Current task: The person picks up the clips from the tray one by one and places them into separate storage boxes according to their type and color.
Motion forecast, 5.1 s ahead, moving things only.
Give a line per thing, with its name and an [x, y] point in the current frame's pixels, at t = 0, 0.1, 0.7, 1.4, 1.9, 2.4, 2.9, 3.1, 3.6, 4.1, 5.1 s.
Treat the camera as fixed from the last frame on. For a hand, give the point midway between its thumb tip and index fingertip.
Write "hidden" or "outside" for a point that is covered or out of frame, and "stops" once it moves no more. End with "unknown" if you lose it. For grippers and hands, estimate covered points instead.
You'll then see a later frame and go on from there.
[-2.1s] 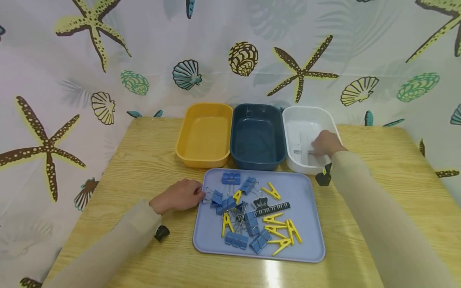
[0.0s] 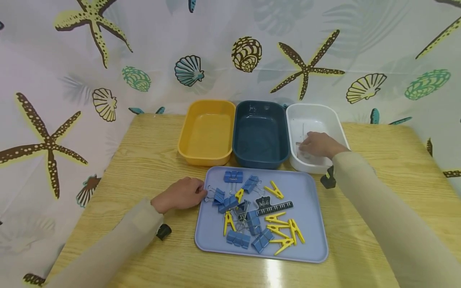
right hand: [299, 147] [299, 148] [301, 148] [306, 143] [307, 142] [311, 145] [311, 148] [311, 148] [309, 149] [307, 152] [301, 158]

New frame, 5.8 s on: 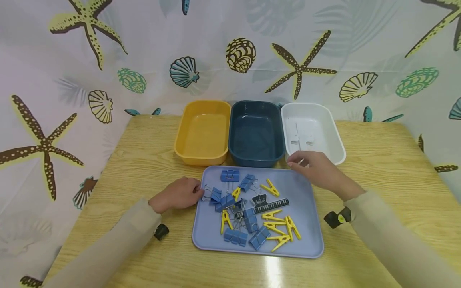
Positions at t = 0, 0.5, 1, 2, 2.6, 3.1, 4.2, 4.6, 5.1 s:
large white clip with piano-pattern side: [267, 206] [267, 206] [267, 206] [267, 206] [266, 206] [266, 206] [269, 197] [275, 192] [274, 195]
right hand: [286, 163] [280, 172] [275, 179] [264, 192] [260, 196] [262, 196] [275, 185] [277, 185] [279, 180]

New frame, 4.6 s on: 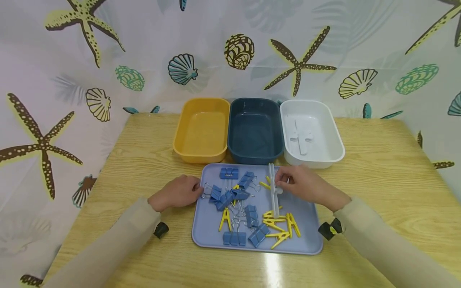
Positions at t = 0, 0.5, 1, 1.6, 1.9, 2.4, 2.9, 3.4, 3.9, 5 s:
large white clip with piano-pattern side: [274, 190] [273, 193] [272, 193] [274, 194] [277, 194] [284, 191] [289, 187] [293, 184] [296, 182] [306, 162]
right hand: [276, 183] [278, 178] [278, 183] [280, 185] [282, 184] [289, 182] [292, 178] [296, 174] [299, 171] [309, 155]

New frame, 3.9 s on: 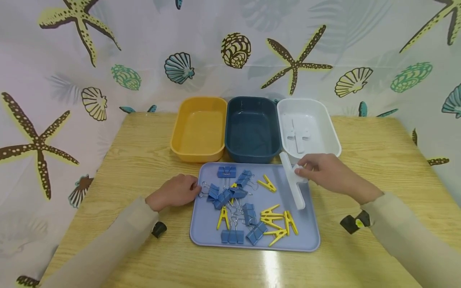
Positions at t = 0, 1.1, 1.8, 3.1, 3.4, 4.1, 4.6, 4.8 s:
large white clip with piano-pattern side: [293, 180] [303, 160] [311, 151] [319, 139] [319, 136] [318, 133] stops
right hand: [296, 169] [306, 154] [313, 143] [320, 131] stops

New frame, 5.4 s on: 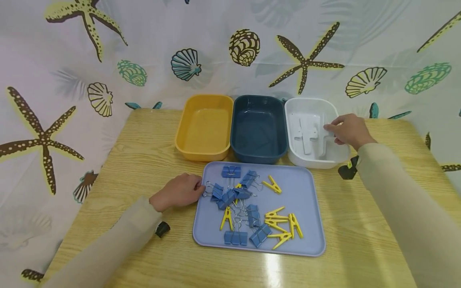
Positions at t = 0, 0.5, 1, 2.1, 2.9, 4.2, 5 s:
right hand: [325, 130] [323, 130] [323, 132] [325, 131] [318, 135] [320, 132] [327, 140]

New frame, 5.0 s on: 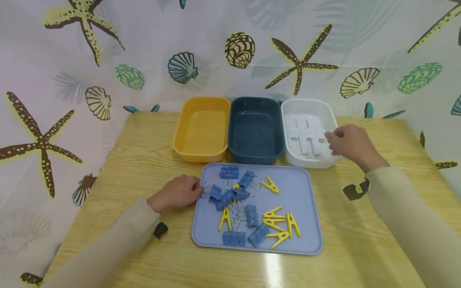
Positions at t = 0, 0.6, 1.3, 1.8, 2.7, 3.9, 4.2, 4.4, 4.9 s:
blue binder clip: [215, 192] [215, 192] [215, 192] [215, 192] [215, 185] [220, 169] [226, 165] [230, 163] [235, 158]
left hand: [202, 189] [201, 189] [204, 181] [209, 185] [212, 180] [219, 163] [223, 157] [226, 154] [231, 150]
right hand: [323, 140] [326, 149] [325, 163] [316, 176] [309, 184] stops

